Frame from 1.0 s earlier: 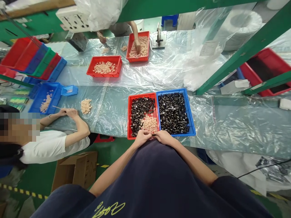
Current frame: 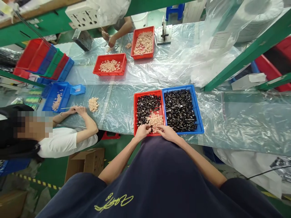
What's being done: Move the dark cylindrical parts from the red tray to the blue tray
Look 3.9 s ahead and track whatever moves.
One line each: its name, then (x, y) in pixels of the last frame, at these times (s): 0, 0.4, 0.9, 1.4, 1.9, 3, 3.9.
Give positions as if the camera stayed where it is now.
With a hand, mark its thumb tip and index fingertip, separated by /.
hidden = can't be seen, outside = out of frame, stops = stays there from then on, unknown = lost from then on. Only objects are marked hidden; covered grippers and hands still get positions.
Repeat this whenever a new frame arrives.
black cylindrical part: (151, 127) (157, 129) (160, 135) (163, 130) hidden hidden hidden
left hand: (153, 128)/(152, 127) (157, 130)/(159, 129) (158, 137)/(161, 135) (164, 129)/(163, 130) (152, 129)/(151, 127) (154, 130)/(154, 128) (158, 124)/(162, 119)
right hand: (157, 130)/(155, 128) (158, 130)/(157, 131) (159, 137)/(159, 139) (161, 131)/(163, 132) (174, 121)/(180, 112) (165, 129)/(162, 126) (159, 121)/(158, 125)

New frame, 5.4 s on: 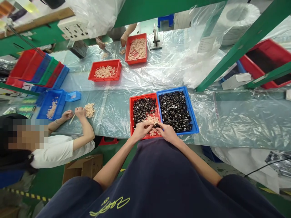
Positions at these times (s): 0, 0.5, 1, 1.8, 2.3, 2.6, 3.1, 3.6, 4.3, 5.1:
black cylindrical part: (156, 126) (156, 129) (160, 128) (156, 134) (156, 134) (158, 132) hidden hidden hidden hidden
left hand: (152, 126)/(154, 125) (153, 130)/(153, 131) (153, 125)/(154, 123) (154, 132)/(157, 133) (153, 133)/(154, 135) (154, 131)/(157, 133) (147, 124)/(146, 123) (136, 119)/(134, 116) (145, 128)/(144, 124) (142, 124)/(141, 122)
right hand: (157, 128)/(155, 126) (157, 131)/(154, 128) (160, 130)/(157, 128) (158, 136)/(154, 131) (158, 136)/(154, 131) (160, 134)/(155, 129) (172, 125)/(172, 123) (176, 122)/(177, 118) (170, 126)/(168, 124) (160, 133)/(158, 131)

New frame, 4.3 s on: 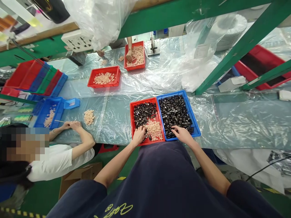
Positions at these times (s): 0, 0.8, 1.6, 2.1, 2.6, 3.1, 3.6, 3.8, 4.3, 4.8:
black cylindrical part: hidden (143, 130) (158, 134) (158, 134) (166, 129) (178, 128) hidden hidden hidden hidden
left hand: (147, 133)/(145, 129) (144, 129)/(143, 127) (159, 134)/(157, 137) unknown
right hand: (172, 130)/(170, 129) (162, 137)/(160, 136) (158, 137)/(156, 136) (158, 137)/(156, 134) (164, 132)/(162, 131) (177, 128)/(175, 128) (164, 121)/(164, 119) (164, 121)/(165, 119) (167, 120)/(167, 119) (164, 118)/(165, 119)

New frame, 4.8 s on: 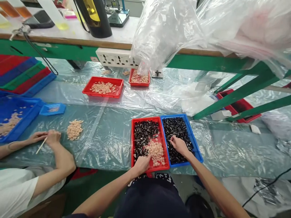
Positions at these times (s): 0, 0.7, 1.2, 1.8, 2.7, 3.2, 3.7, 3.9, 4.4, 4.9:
black cylindrical part: hidden (116, 150) (120, 153) (121, 155) (133, 151) (141, 148) (156, 132) (162, 126) hidden hidden
left hand: (151, 163)/(150, 158) (117, 151)/(116, 149) (119, 153)/(121, 151) (120, 158)/(122, 154) unknown
right hand: (171, 141)/(171, 142) (184, 156)/(183, 152) (160, 181)/(159, 177) (155, 184)/(153, 180) (151, 182)/(150, 179) (142, 150)/(139, 145) (156, 133)/(156, 131) (161, 129)/(160, 127) (170, 127)/(168, 125) (160, 131)/(159, 133)

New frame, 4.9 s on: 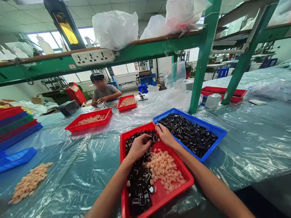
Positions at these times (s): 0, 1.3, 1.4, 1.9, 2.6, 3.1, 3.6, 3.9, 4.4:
black cylindrical part: (152, 138) (151, 141) (151, 141) (150, 141) (151, 138) (150, 143) (147, 145) (149, 144) (148, 147)
left hand: (150, 141)/(152, 139) (146, 143)/(149, 140) (146, 143)/(150, 140) (148, 143)/(149, 141) (142, 139)/(146, 139) (147, 143)/(150, 142) (143, 145)/(148, 144) (145, 143)/(149, 143) (144, 145)/(147, 145)
right hand: (156, 127)/(156, 132) (151, 143)/(151, 144) (151, 144)/(152, 144) (152, 144)/(153, 144) (151, 141)/(152, 142) (151, 147)/(151, 145) (151, 149)/(149, 147) (152, 147)/(150, 146) (150, 150)/(150, 149)

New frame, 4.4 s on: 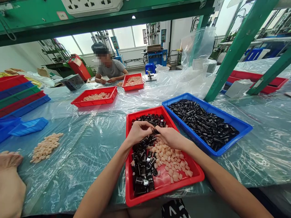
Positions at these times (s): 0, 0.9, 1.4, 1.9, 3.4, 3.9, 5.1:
black cylindrical part: hidden hidden hidden hidden (165, 132) (165, 130) (157, 127)
left hand: (151, 129)/(155, 130) (154, 128)/(155, 129) (146, 136)/(154, 133) (154, 126)/(155, 121) (157, 128)/(162, 129) (156, 128)/(159, 124) (151, 126)/(155, 123)
right hand: (157, 135)/(156, 134) (156, 127)/(163, 135) (159, 122)/(163, 132) (156, 124)/(157, 127) (153, 134)/(159, 135) (153, 132)/(160, 132) (156, 132)/(158, 135)

